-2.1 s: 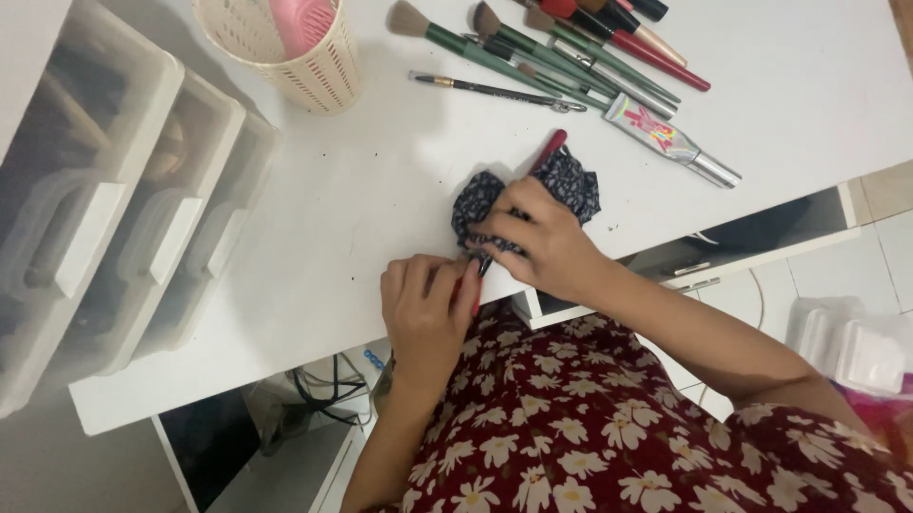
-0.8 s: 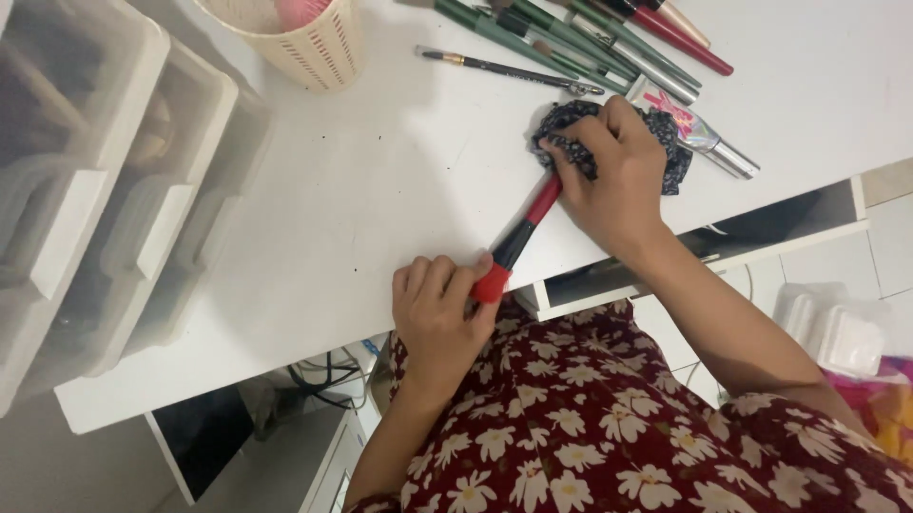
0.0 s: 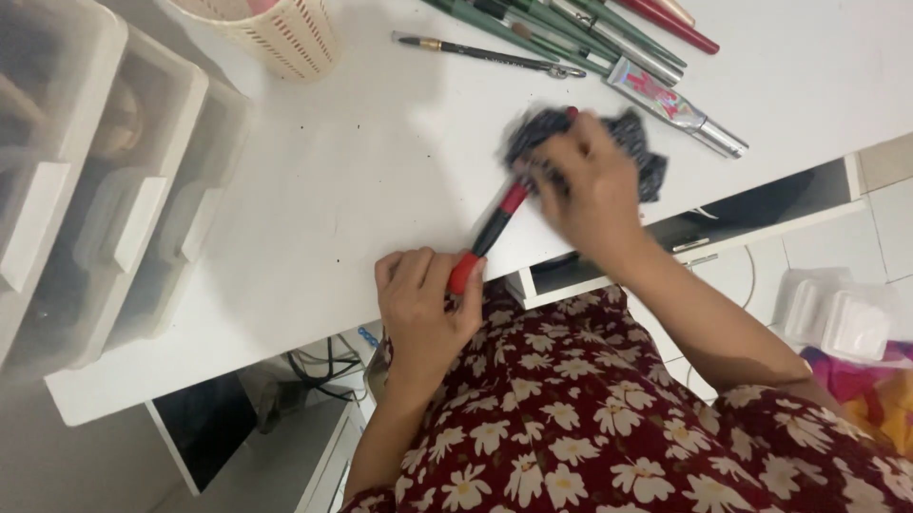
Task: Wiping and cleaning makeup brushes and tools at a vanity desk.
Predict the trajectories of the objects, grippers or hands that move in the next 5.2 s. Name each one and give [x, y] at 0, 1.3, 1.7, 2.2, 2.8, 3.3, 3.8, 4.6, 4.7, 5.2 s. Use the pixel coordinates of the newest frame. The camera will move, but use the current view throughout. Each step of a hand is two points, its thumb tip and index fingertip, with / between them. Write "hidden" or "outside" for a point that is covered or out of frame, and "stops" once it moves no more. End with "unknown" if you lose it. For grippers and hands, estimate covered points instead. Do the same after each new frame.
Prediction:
large red makeup brush: [511, 202] [503, 201] [498, 188] [479, 201] [476, 193] [474, 197] [464, 184] outside hidden outside
dark floral cloth: [585, 157] [609, 132] [534, 181] [569, 120] [549, 130] [557, 128] [564, 102] outside outside outside
left hand: [478, 261]/[462, 265] [475, 253]/[457, 230] [489, 269]/[456, 229] [460, 257]/[447, 238] [457, 251]/[446, 234] [443, 248]/[441, 235] [427, 239]/[419, 232] [87, 49]/outside outside [251, 8]/outside
right hand: [530, 179]/[534, 166] [548, 141]/[552, 130] [488, 220]/[476, 196] [506, 141]/[514, 129] [500, 153]/[503, 135] [499, 138]/[507, 125] [508, 111]/[507, 84] [195, 41]/outside outside outside

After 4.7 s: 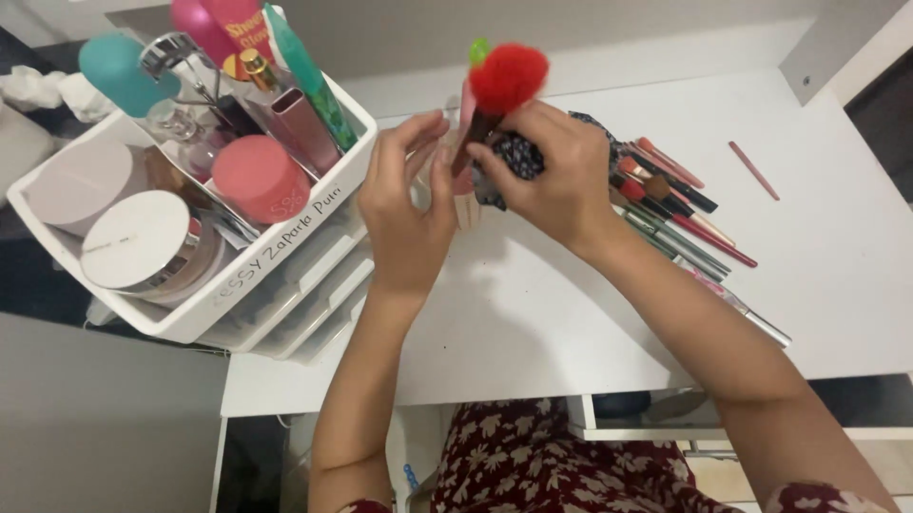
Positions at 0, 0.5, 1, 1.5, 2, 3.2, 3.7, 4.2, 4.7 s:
large red makeup brush: [482, 121] [451, 125] [535, 200] stops
dark floral cloth: [542, 160] [535, 146] [540, 157] [579, 156] [596, 217] [562, 196] [711, 195] [824, 265] [817, 294]
pink hairbrush with green tip: [466, 114] [466, 114] [499, 166] [536, 141] [445, 156] [474, 171] [509, 172] stops
cream perforated cup: [459, 192] [467, 195] [497, 227] [502, 231] stops
silver and pink cosmetic tube: [735, 304] [735, 304] [735, 304] [735, 304] [735, 304] [735, 304] [735, 304] [735, 304] [709, 309]
small green makeup brush: [648, 236] [648, 236] [648, 236] [648, 236] [648, 236] [648, 236] [648, 236] [648, 236] [626, 242]
left hand: [448, 152]/[432, 120] [489, 188]/[424, 125] [516, 247]/[465, 157] [527, 229]/[467, 125] [433, 180]/[380, 130] [505, 171]/[454, 120] [657, 258]/[669, 173] [710, 318]/[734, 287] [688, 316]/[695, 298]
right hand: [474, 149]/[491, 121] [445, 147]/[466, 133] [490, 181]/[512, 128] [538, 128]/[549, 117] [545, 172]/[551, 182] [530, 168]/[524, 145] [695, 153]/[693, 130] [834, 225]/[837, 213] [826, 261]/[826, 255]

